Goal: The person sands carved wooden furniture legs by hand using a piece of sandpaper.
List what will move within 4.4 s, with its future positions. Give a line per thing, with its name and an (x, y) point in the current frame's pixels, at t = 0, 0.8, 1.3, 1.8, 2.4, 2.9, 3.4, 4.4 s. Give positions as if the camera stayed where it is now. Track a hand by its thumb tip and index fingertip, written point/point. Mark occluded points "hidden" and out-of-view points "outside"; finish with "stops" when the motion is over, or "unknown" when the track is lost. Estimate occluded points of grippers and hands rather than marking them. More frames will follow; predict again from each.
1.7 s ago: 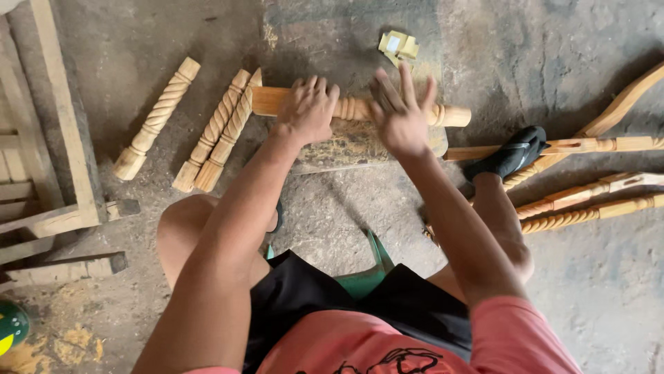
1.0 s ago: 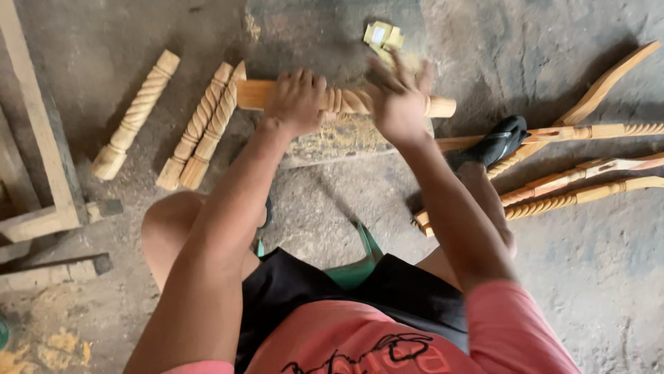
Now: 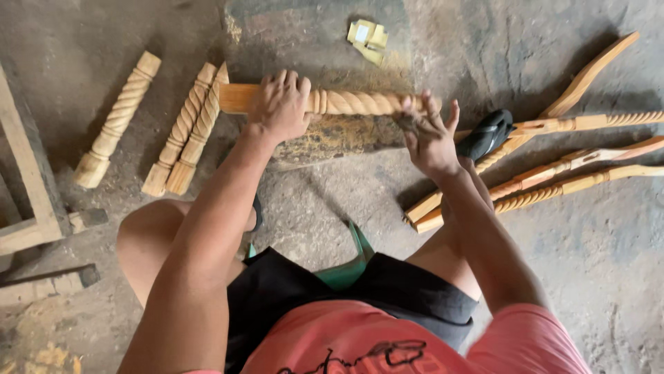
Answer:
spiral-carved wooden leg with square end: (330, 102) (317, 113) (299, 101) (305, 110) stops
folded piece of sandpaper: (413, 121) (416, 131) (374, 113) (376, 125) (375, 152) (400, 144) (409, 143) (360, 121)
left hand: (308, 115)/(297, 90) (302, 129)/(298, 94) (329, 73)/(316, 82) (326, 87)/(317, 94) (327, 90)/(317, 95) (326, 82)/(315, 88) (326, 78)/(318, 90) (321, 91)/(316, 97)
right hand: (406, 124)/(396, 114) (415, 138)/(412, 136) (379, 122)/(374, 123) (368, 127)/(366, 122) (374, 156)/(368, 139) (400, 149)/(402, 142) (397, 148)/(397, 137) (356, 123)/(351, 122)

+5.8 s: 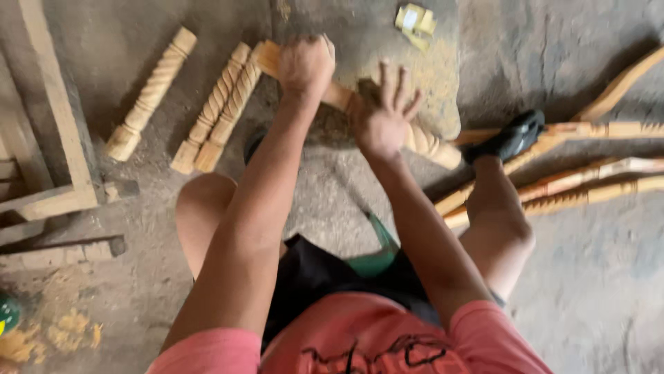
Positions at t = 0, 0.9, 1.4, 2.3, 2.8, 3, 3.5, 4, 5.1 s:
spiral-carved wooden leg with square end: (355, 107) (356, 91) (395, 107) (395, 111) (396, 99) (385, 101) (380, 103) (377, 108) (385, 130)
folded piece of sandpaper: (368, 91) (413, 114) (343, 108) (377, 94) (451, 170) (452, 171) (468, 167) (422, 107) (439, 198)
left hand: (324, 36)/(318, 58) (302, 96)/(300, 54) (323, 115)/(322, 96) (328, 133)/(326, 108) (371, 128)/(366, 88) (355, 111)/(352, 89) (356, 117)/(345, 91) (354, 112)/(348, 93) (392, 150)/(374, 125)
right hand: (368, 101)/(364, 90) (402, 126)/(406, 109) (340, 110)/(341, 90) (377, 118)/(379, 99) (455, 171)/(437, 175) (457, 173)/(444, 180) (469, 166)/(460, 177) (424, 104)/(426, 104) (453, 195)/(446, 196)

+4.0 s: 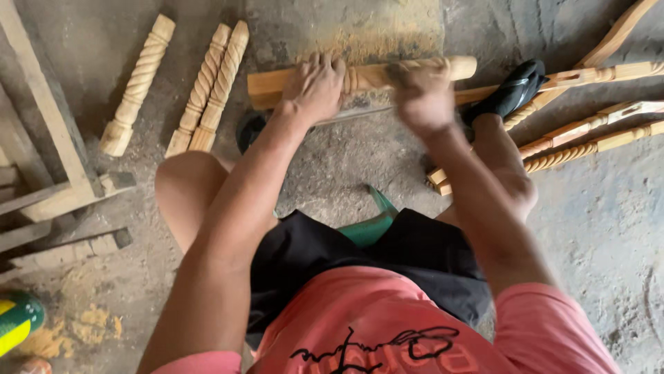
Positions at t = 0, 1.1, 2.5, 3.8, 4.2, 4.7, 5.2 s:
spiral-carved wooden leg with square end: (361, 79) (364, 92) (337, 109) (335, 108) (337, 104) (336, 107) (339, 102)
folded piece of sandpaper: (405, 73) (426, 156) (387, 170) (339, 112) (327, 90) (369, 110) (337, 71)
left hand: (339, 87)/(331, 68) (374, 113)/(354, 89) (332, 148)/(329, 143) (292, 73)/(289, 74) stops
right hand: (406, 69)/(409, 70) (440, 151)/(433, 155) (378, 159)/(377, 166) (331, 97)/(337, 100) (325, 87)/(331, 97) (354, 97)/(359, 101) (350, 73)/(351, 80)

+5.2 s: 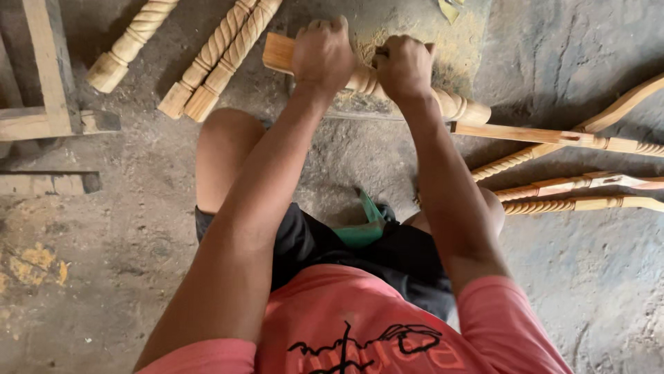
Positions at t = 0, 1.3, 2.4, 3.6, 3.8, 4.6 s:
folded piece of sandpaper: (382, 52) hidden (408, 76) hidden hidden hidden
right hand: (394, 57)/(393, 65) (420, 114)/(421, 119) (411, 81)/(410, 89) (442, 114)/(436, 115) (445, 101)/(443, 108) (433, 103)/(431, 105)

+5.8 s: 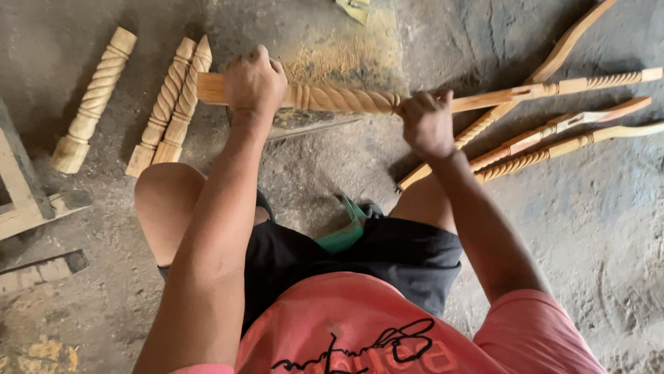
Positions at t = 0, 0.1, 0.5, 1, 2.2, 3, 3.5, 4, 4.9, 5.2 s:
spiral-carved wooden leg with square end: (316, 98) (315, 99) (314, 100) (316, 98) (316, 87) (317, 71) (316, 74) (313, 70) (315, 77) (310, 71)
folded piece of sandpaper: hidden hidden hidden (395, 92) hidden hidden (377, 56) (351, 68) (343, 82) (325, 65)
left hand: (267, 61)/(264, 68) (267, 57)/(264, 67) (268, 64)/(263, 69) (267, 59)/(270, 75) (276, 40)/(270, 47) (271, 36)/(268, 46) (271, 33)/(265, 38) (270, 31)/(268, 45) (273, 34)/(270, 44) (274, 34)/(269, 39)
right hand: (396, 101)/(400, 110) (393, 91)/(394, 98) (394, 102)/(395, 105) (395, 89)/(396, 89) (362, 94)/(362, 94) (378, 62)/(379, 72) (385, 52)/(386, 63) (350, 61)/(355, 72) (337, 67)/(340, 71) (318, 69)/(321, 72)

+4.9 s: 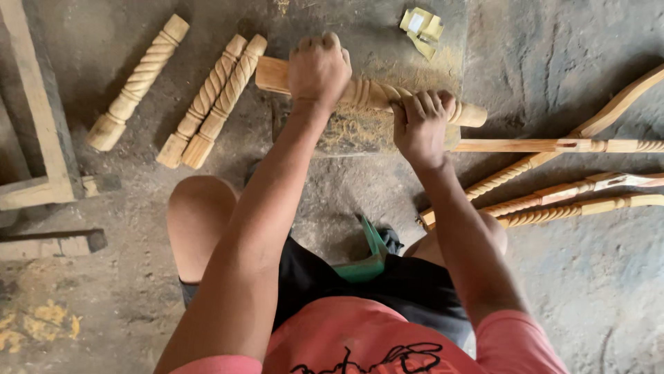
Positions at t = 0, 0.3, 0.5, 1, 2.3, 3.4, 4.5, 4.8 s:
spiral-carved wooden leg with square end: (370, 95) (368, 87) (370, 90) (367, 85) (398, 131) (398, 131) (351, 92) (354, 91)
folded piece of sandpaper: (398, 104) (382, 82) (372, 68) (358, 66) (388, 202) (393, 206) (452, 118) (454, 126)
left hand: (335, 39)/(329, 48) (336, 39)/(329, 42) (334, 38)/(330, 40) (338, 34)/(332, 37) (398, 218)/(390, 194) (379, 183)/(382, 180) (403, 115)/(399, 84) (411, 136)/(399, 90)
right hand: (395, 88)/(398, 91) (376, 87)/(378, 90) (376, 60)/(376, 67) (370, 61)/(371, 74) (395, 196)/(392, 194) (377, 246)/(404, 200) (452, 123)/(451, 110) (453, 132)/(451, 118)

